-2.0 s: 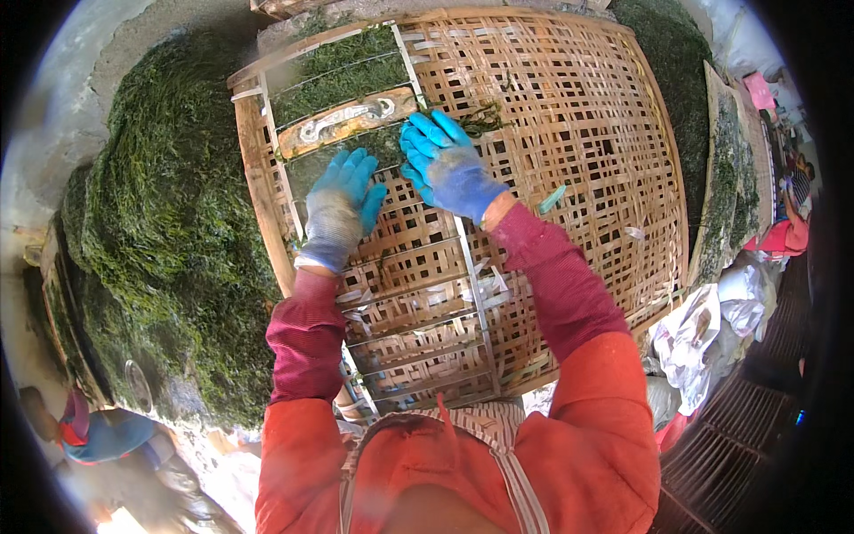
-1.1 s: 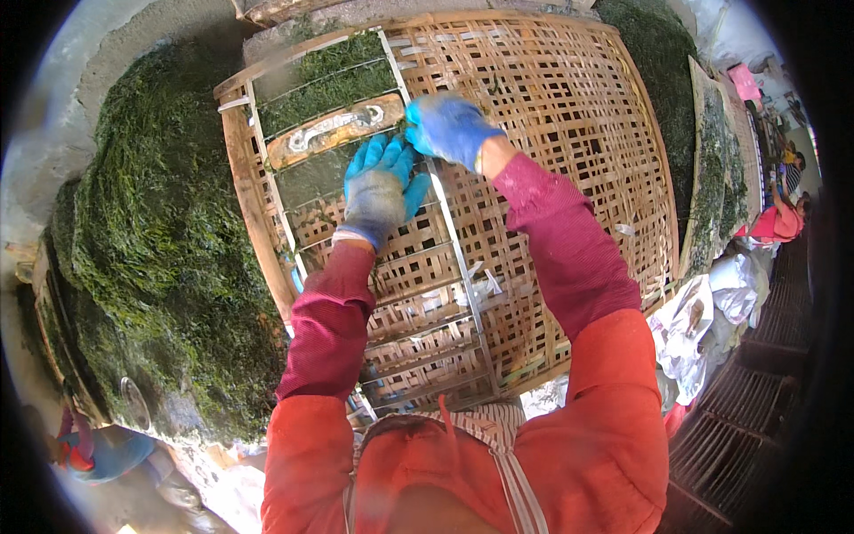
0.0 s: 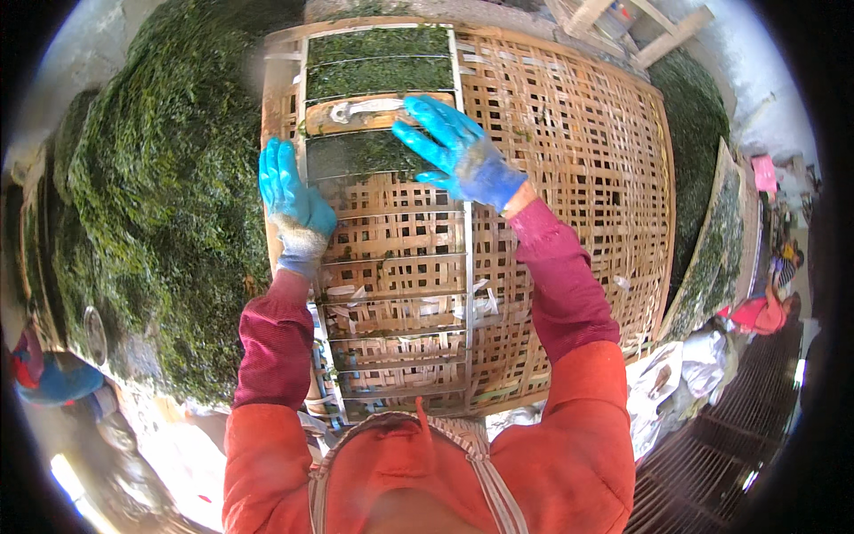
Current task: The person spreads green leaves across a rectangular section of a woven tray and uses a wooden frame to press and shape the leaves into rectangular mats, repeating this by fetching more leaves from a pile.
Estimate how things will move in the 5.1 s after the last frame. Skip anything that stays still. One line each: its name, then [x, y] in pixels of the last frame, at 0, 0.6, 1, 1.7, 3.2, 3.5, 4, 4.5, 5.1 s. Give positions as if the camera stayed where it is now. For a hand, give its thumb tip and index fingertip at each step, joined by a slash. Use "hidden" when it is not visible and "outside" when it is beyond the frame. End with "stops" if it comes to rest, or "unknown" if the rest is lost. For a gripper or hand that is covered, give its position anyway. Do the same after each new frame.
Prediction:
wooden press block with metal handle: [366, 113] [366, 113] [366, 113] [395, 148] [380, 152] stops
bunch of green leaves: hidden hidden hidden hidden [135, 242] [50, 212] [209, 218] [139, 244] [303, 331]
left hand: [312, 186]/[288, 145] [343, 195]/[353, 152] [349, 114]/[335, 87] [394, 140]/[395, 121] [143, 272]/[133, 241] [217, 266]/[207, 263] [142, 255]/[132, 230] [131, 250]/[128, 237] [265, 302]/[306, 273]
right hand: [422, 177]/[393, 127] [364, 190]/[351, 174] [424, 171]/[424, 146] [385, 109]/[383, 82] [191, 256]/[188, 250] [33, 154]/[31, 168] [190, 195]/[194, 189] [138, 260]/[143, 257] [301, 358]/[306, 346]

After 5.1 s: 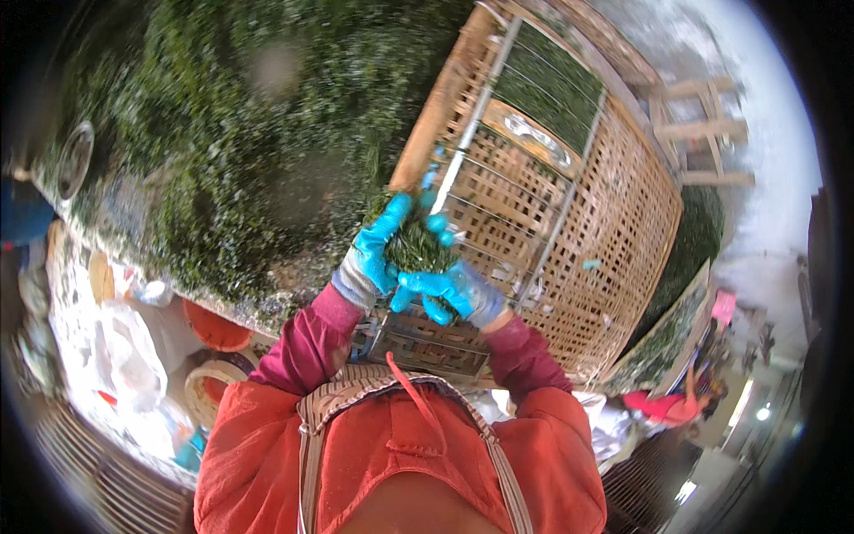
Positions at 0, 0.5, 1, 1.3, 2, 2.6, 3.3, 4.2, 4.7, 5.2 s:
bunch of green leaves: [416, 246] [481, 144] [508, 162] [508, 162] [508, 162] [508, 162] [503, 158] [552, 188] [523, 168] [508, 164]
left hand: [389, 201]/[430, 194] [437, 97]/[429, 85] [488, 166]/[498, 131] [468, 196]/[480, 167] [159, 286]/[164, 274] [448, 124]/[476, 105] [462, 167]/[466, 135] [533, 207]/[548, 176] [521, 190]/[515, 161] [326, 234]/[312, 215]
right hand: [410, 271]/[399, 262] [512, 170]/[513, 171] [595, 189]/[602, 176] [522, 192]/[522, 168] [520, 188]/[520, 165] [539, 214]/[540, 193] [512, 182]/[513, 158] [493, 183]/[490, 156] [537, 180]/[546, 157] [534, 191]/[538, 170]

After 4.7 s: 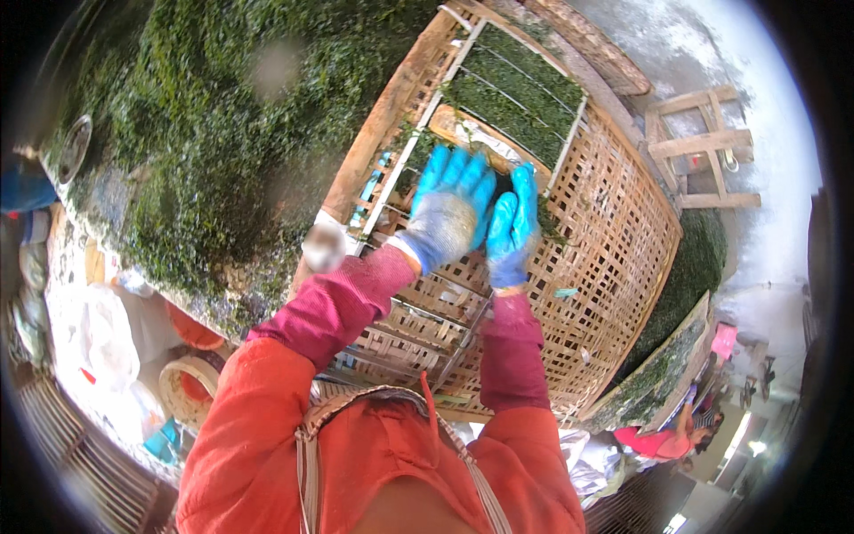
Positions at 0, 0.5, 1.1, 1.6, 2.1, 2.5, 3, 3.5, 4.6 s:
bunch of green leaves: [488, 184] [471, 179] stops
left hand: [485, 209]/[482, 177] [280, 241]/[269, 221] [221, 170]/[223, 130] [478, 194]/[485, 165] [502, 244]/[506, 215] [432, 189]/[446, 164] [447, 207]/[468, 188] [390, 178]/[386, 139] [448, 123]/[455, 99]
right hand: [501, 196]/[514, 172] [503, 210]/[509, 188] [529, 223]/[544, 203] [512, 227]/[526, 202] [525, 211]/[531, 199] [509, 229]/[511, 213] [480, 214]/[491, 190] [480, 168]/[488, 163] [514, 226]/[519, 211]

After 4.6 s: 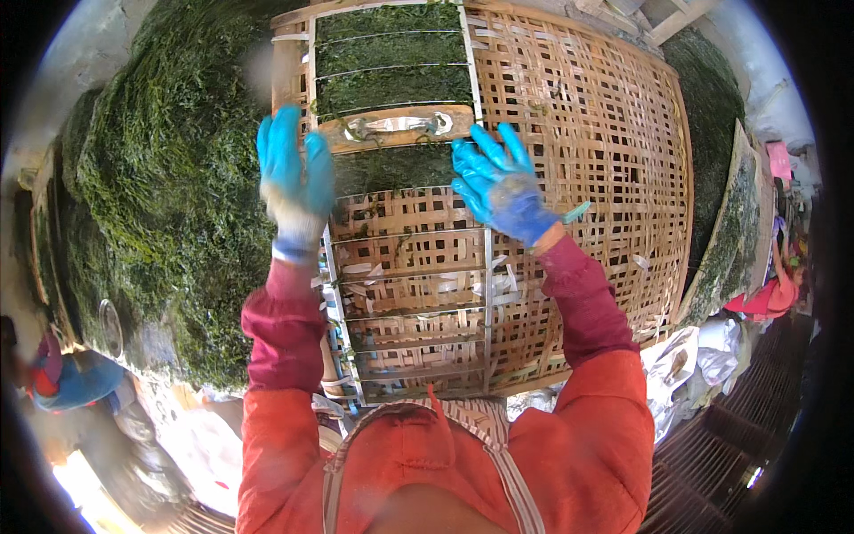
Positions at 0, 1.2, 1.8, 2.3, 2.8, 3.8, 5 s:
bunch of green leaves: hidden hidden [154, 262] [128, 249] [60, 172] [137, 236] [294, 329]
left hand: [318, 144]/[308, 120] [238, 235]/[201, 211] [163, 253]/[153, 234] [106, 253]/[103, 216] [267, 227]/[249, 188] [129, 219]/[113, 197] [273, 286]/[300, 266]
right hand: [463, 178]/[458, 161] [421, 112]/[420, 86] [418, 112]/[423, 82] [182, 244]/[160, 225] [31, 133]/[38, 126] [130, 190]/[135, 185] [286, 345]/[287, 305]

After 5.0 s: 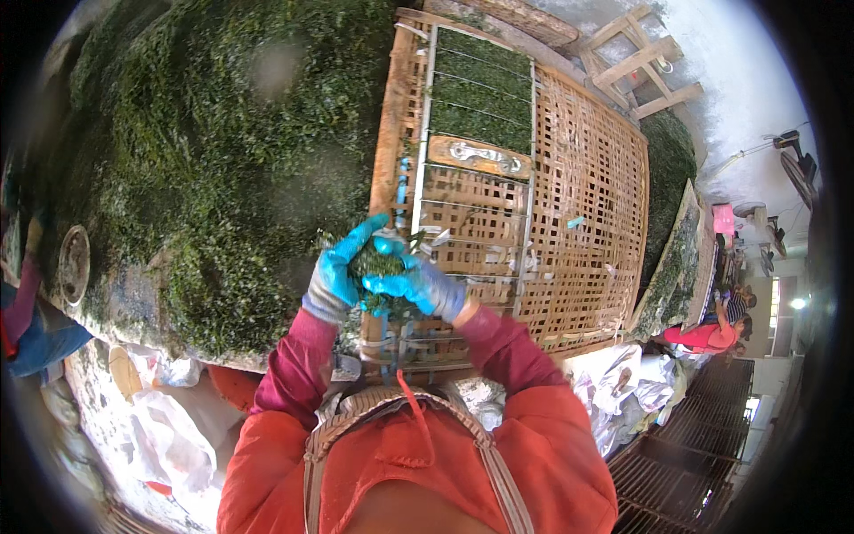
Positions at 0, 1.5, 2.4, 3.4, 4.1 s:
bunch of green leaves: [378, 267] [459, 184] [459, 184] [480, 190] [491, 193]
left hand: [356, 225]/[383, 214] [270, 298]/[225, 306] [324, 184]/[351, 151] [460, 218]/[459, 187] [414, 181]/[413, 184]
right hand: [371, 280]/[363, 247] [491, 208]/[486, 189] [487, 210]/[482, 194] [487, 217]/[484, 195] [418, 215]/[414, 194]

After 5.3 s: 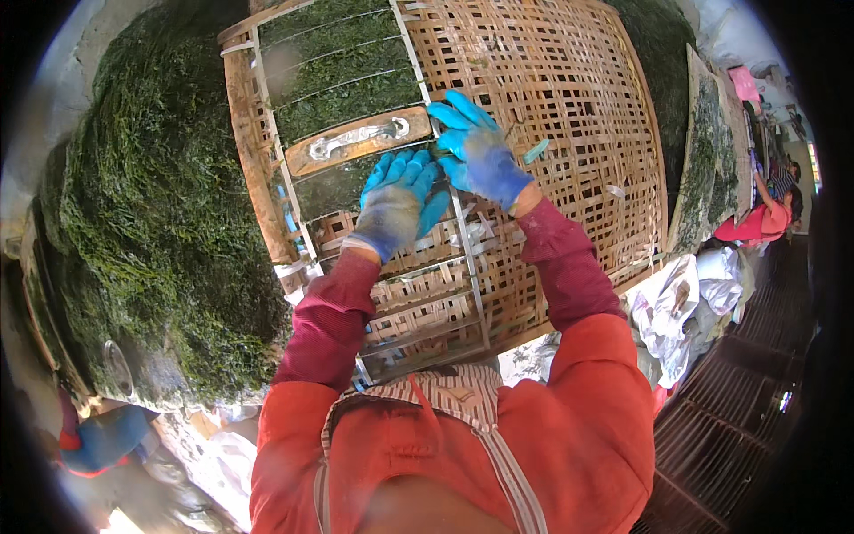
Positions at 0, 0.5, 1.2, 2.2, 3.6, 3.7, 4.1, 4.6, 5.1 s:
bunch of green leaves: hidden hidden hidden hidden [204, 199] [163, 205] [132, 205] [137, 261] [176, 190]
left hand: [444, 205]/[435, 170] [332, 217]/[326, 184] [370, 215]/[362, 180] [331, 138]/[320, 116] [190, 210]/[183, 199] [157, 220]/[147, 204] [121, 226]/[112, 201] [194, 247]/[171, 229] [158, 242]/[141, 220]
right hand: [445, 162]/[441, 148] [395, 195]/[392, 148] [377, 197]/[353, 175] [401, 164]/[406, 110] [379, 130]/[375, 107] [381, 129]/[379, 106] [221, 217]/[195, 135] [111, 247]/[119, 248] [140, 172]/[146, 176]

